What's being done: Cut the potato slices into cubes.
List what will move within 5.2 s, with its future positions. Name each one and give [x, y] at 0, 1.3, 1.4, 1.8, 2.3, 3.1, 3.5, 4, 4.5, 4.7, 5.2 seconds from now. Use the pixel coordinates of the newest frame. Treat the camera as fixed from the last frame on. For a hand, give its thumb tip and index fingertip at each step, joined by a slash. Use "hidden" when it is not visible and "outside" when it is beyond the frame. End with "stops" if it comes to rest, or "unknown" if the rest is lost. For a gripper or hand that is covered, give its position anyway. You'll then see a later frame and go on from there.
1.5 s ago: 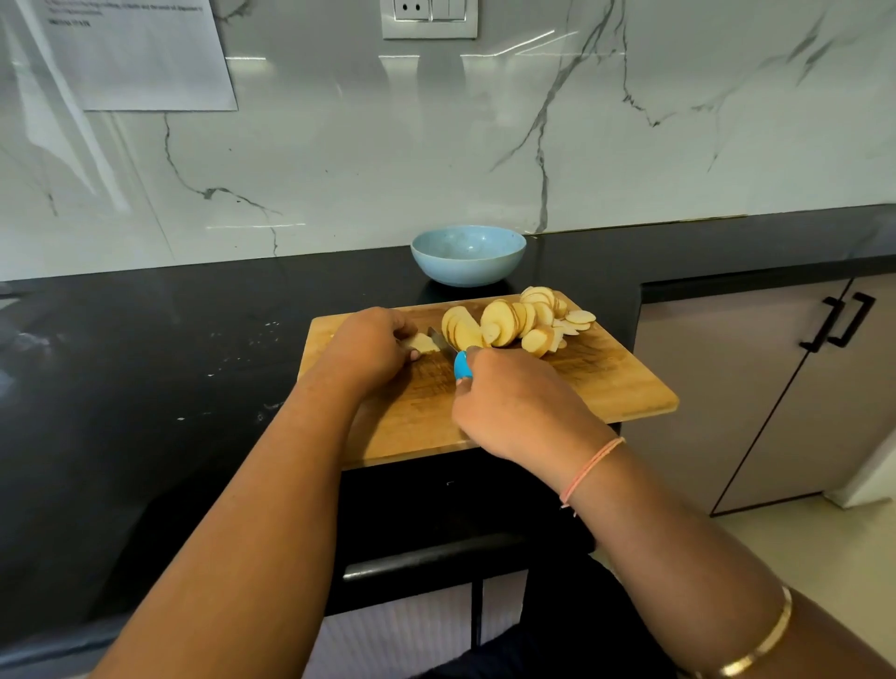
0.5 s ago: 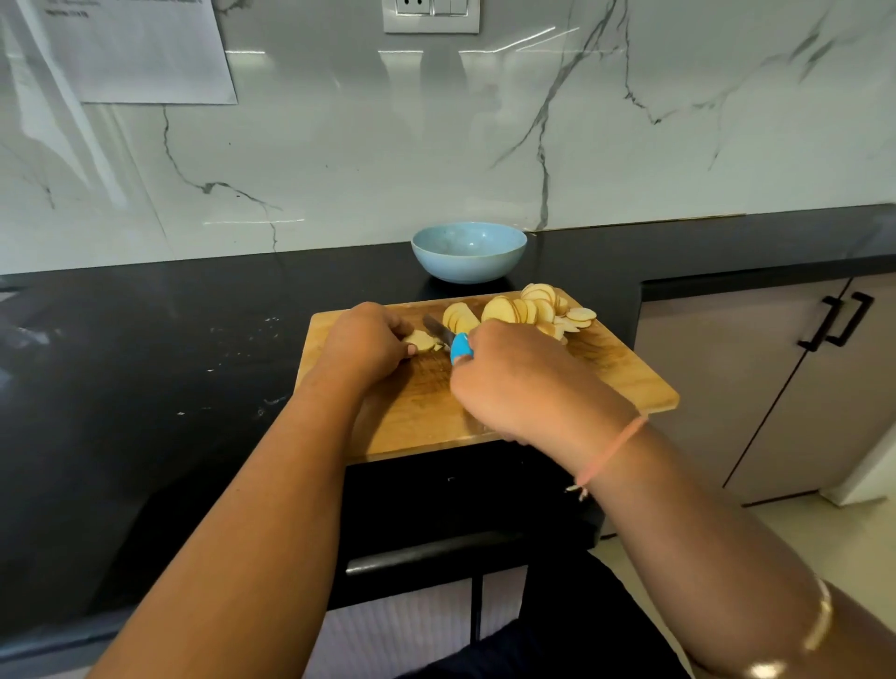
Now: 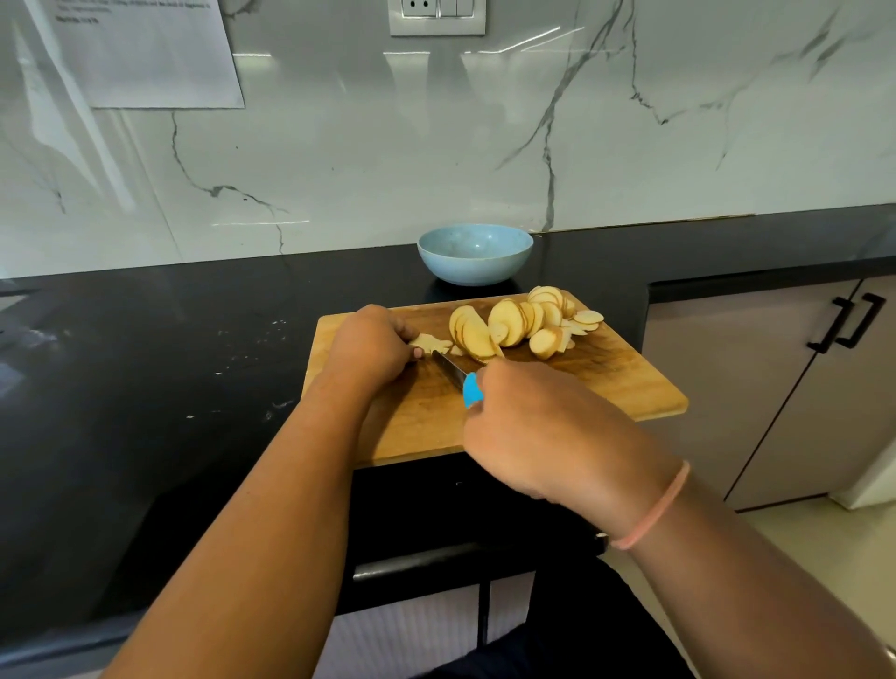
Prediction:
knife with blue handle: [470, 386] [532, 333] [529, 336] [539, 329] [539, 326] [539, 330] [540, 330] [539, 329] [519, 342] [493, 369] [457, 382]
partly cut potato slice: [430, 343] [439, 345] [441, 344] hidden hidden [375, 349] [375, 349] [375, 349] hidden hidden hidden
small potato slice: [462, 323] [462, 323] [462, 323] [462, 323] [462, 323] [470, 321] [472, 324] [475, 327] [428, 354] [423, 360] [420, 361]
left hand: [420, 343]/[416, 327] [446, 343]/[459, 329] [447, 342]/[458, 331] [407, 339]/[406, 343] [436, 311]/[438, 311] [498, 343]/[479, 329] [502, 345]/[486, 302] [500, 317]/[496, 318] [428, 337]/[399, 367] [403, 337]/[389, 333] [409, 345]/[394, 354]
right hand: [462, 409]/[458, 400] [532, 340]/[528, 307] [527, 345]/[526, 312] [539, 337]/[537, 308] [542, 333]/[531, 317] [542, 334]/[533, 319] [542, 334]/[531, 322] [545, 335]/[535, 318] [518, 349]/[508, 327] [486, 370]/[480, 326] [452, 397]/[448, 368]

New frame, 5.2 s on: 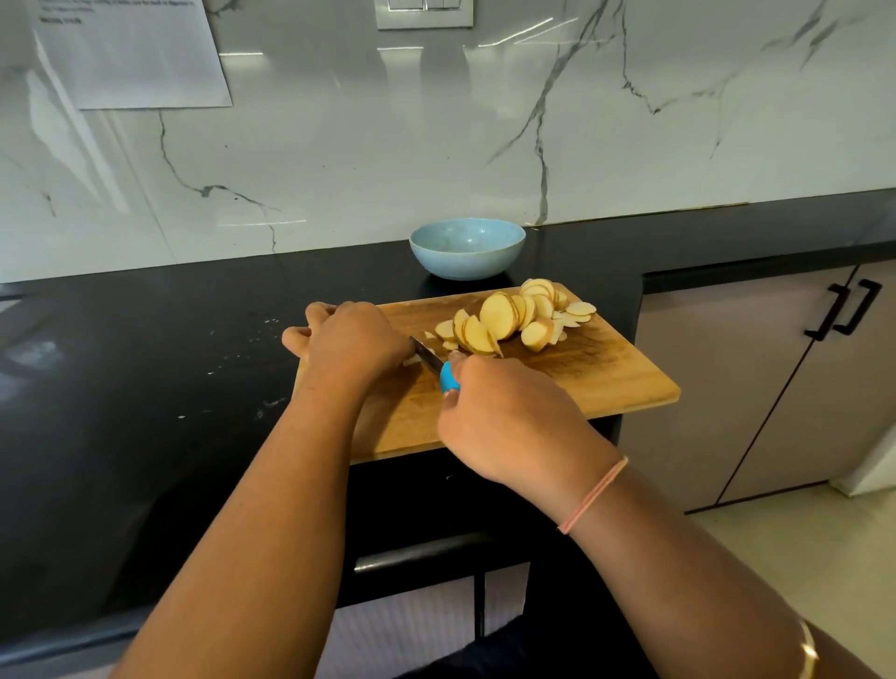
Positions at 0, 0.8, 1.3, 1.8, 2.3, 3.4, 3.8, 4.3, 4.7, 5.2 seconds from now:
knife with blue handle: [448, 375] [519, 299] [530, 302] [530, 303] [530, 302] [531, 302] [530, 303] [494, 373] [502, 356] [509, 352]
oval potato slice: [461, 329] [461, 329] [461, 329] [454, 327] [441, 313] [452, 317] [442, 315] [437, 362] [453, 355] [466, 354]
left hand: [401, 340]/[386, 349] [440, 338]/[434, 342] [412, 311]/[409, 311] [464, 332]/[461, 301] [461, 325]/[434, 277] [460, 297]/[413, 281] [454, 319]/[418, 275] [451, 383]/[431, 324] [465, 363]/[435, 321] [474, 350]/[447, 354]
right hand: [442, 390]/[439, 362] [519, 304]/[517, 261] [534, 308]/[535, 281] [534, 310]/[534, 283] [536, 308]/[536, 282] [536, 309]/[538, 283] [536, 311]/[532, 286] [493, 378]/[484, 347] [502, 358]/[497, 333] [511, 359]/[503, 342]

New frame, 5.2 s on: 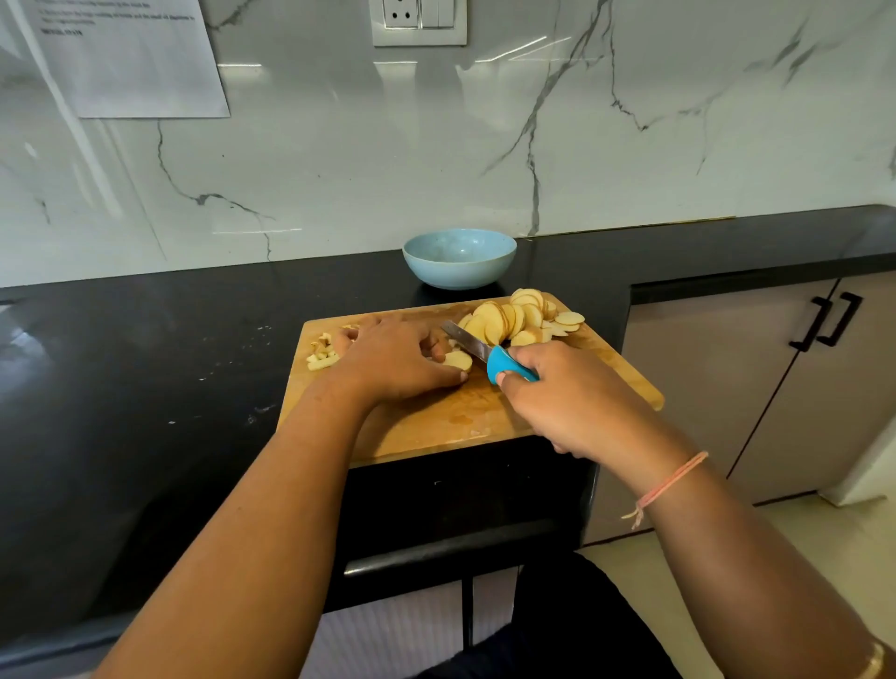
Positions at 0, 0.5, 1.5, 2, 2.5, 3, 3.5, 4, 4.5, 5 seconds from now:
knife with blue handle: [497, 360] [494, 362] [473, 372] [465, 372] [469, 361] [465, 366] [458, 377] [446, 354] [461, 397] [436, 369]
oval potato slice: [455, 361] [441, 360] [423, 354] [420, 353] [419, 354] [416, 356] [415, 356] stops
left hand: [464, 358]/[438, 361] [458, 365]/[430, 349] [426, 368]/[407, 319] [424, 365]/[407, 324] [423, 370]/[402, 329] [424, 362]/[398, 326] [421, 358]/[395, 329] [417, 362]/[392, 330] [417, 363]/[391, 329] [406, 360]/[384, 330]
right hand: [499, 366]/[492, 350] [492, 368]/[488, 350] [469, 377]/[467, 363] [474, 388]/[465, 373] [469, 375]/[462, 354] [467, 371]/[461, 360] [470, 395]/[458, 372] [446, 363]/[442, 346] [467, 415]/[452, 398] [435, 377]/[433, 363]

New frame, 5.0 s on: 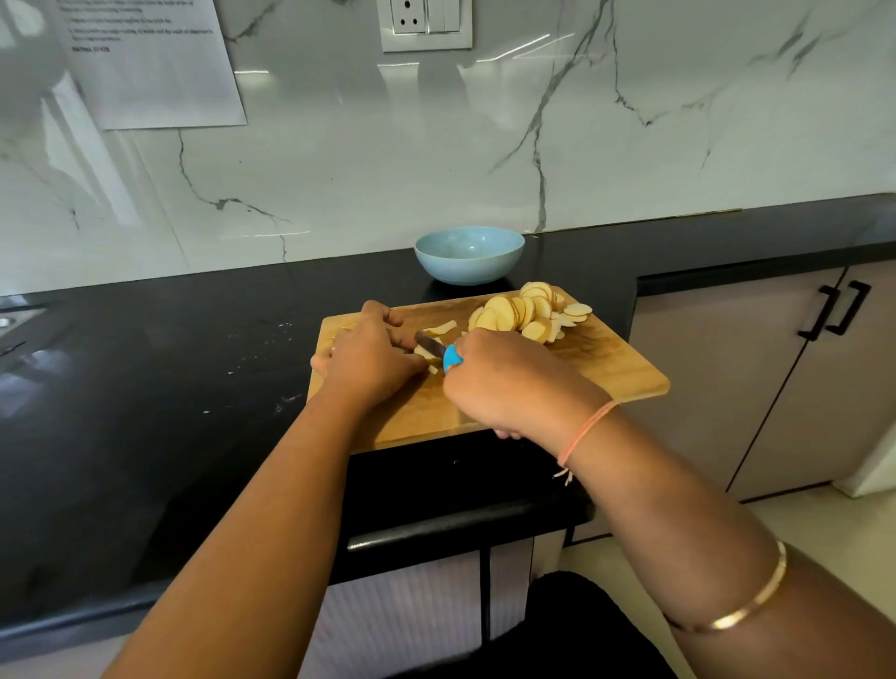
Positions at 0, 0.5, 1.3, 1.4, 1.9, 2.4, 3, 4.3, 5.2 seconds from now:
knife with blue handle: [452, 357] [486, 386] [506, 349] [508, 334] [514, 333] [517, 334] [516, 336] [506, 364] [510, 367]
oval potato slice: [426, 350] [434, 348] [437, 338] [434, 345] [438, 339] [448, 326] hidden [446, 340] [445, 338]
left hand: [422, 351]/[401, 323] [424, 347]/[401, 317] [437, 326]/[415, 303] [427, 324]/[428, 313] [437, 324]/[434, 300] [451, 325]/[433, 290] [451, 322]/[436, 285] [445, 351]/[415, 308] [452, 342]/[428, 309]
right hand: [453, 364]/[449, 352] [498, 396]/[481, 377] [505, 351]/[500, 329] [508, 336]/[507, 316] [513, 336]/[513, 313] [514, 337]/[514, 319] [513, 336]/[514, 325] [500, 372]/[504, 377] [507, 374]/[506, 372]

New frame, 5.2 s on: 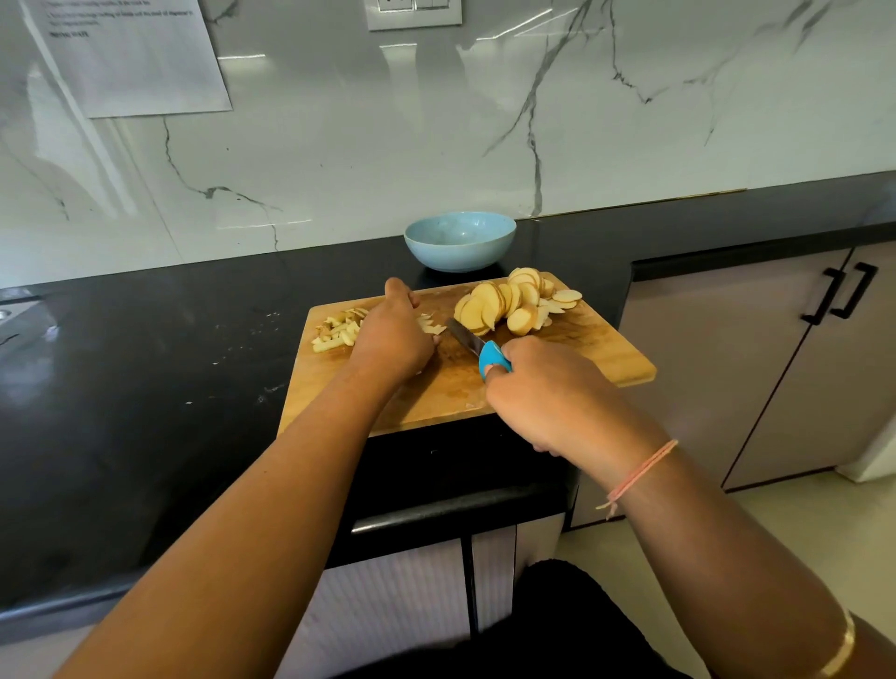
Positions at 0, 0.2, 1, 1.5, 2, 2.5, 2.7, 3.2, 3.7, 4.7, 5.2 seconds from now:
knife with blue handle: [490, 356] [489, 355] [478, 335] [482, 344] [477, 335] [448, 328] [452, 330] [452, 329] [469, 355] [464, 358] [445, 345]
left hand: [436, 330]/[412, 297] [434, 328]/[414, 306] [433, 328]/[423, 322] [442, 330]/[424, 318] [428, 328]/[422, 332] [422, 325]/[421, 325] [419, 325]/[421, 331] [417, 320]/[422, 327] [414, 319]/[421, 326] [405, 322]/[415, 321] [396, 320]/[396, 292]
right hand: [486, 363]/[487, 361] [484, 362]/[486, 363] [474, 339]/[480, 338] [471, 352]/[479, 353] [471, 340]/[478, 339] [445, 339]/[459, 346] [462, 348]/[470, 352] [448, 341]/[456, 348] [475, 371]/[472, 363] [466, 371]/[464, 362] [443, 356]/[444, 350]

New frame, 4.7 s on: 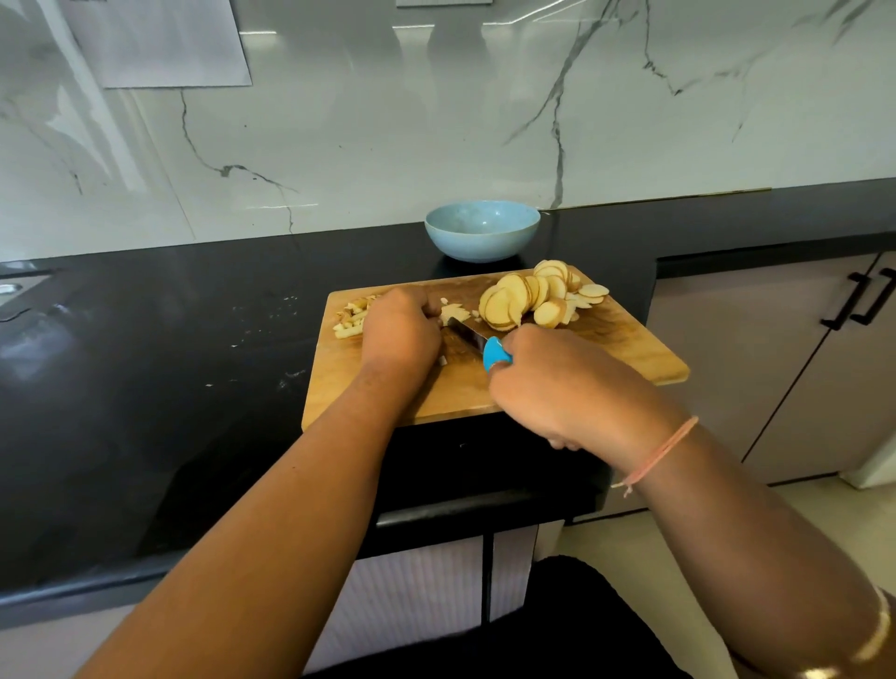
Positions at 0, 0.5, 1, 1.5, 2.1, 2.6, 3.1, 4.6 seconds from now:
knife with blue handle: [494, 351] [474, 337] [474, 343] [481, 331] [466, 339] [483, 333] [506, 333] [530, 255]
left hand: [428, 312]/[438, 311] [419, 310]/[419, 281] [422, 309]/[422, 283] [429, 313]/[438, 313] [420, 310]/[422, 293] [413, 302]/[415, 291] [400, 307]/[416, 294] [478, 316]/[463, 305]
right hand: [497, 365]/[492, 356] [473, 349]/[471, 342] [475, 356]/[472, 340] [486, 342]/[482, 331] [469, 360]/[469, 341] [489, 348]/[485, 341] [501, 344]/[505, 348] [528, 263]/[523, 265]

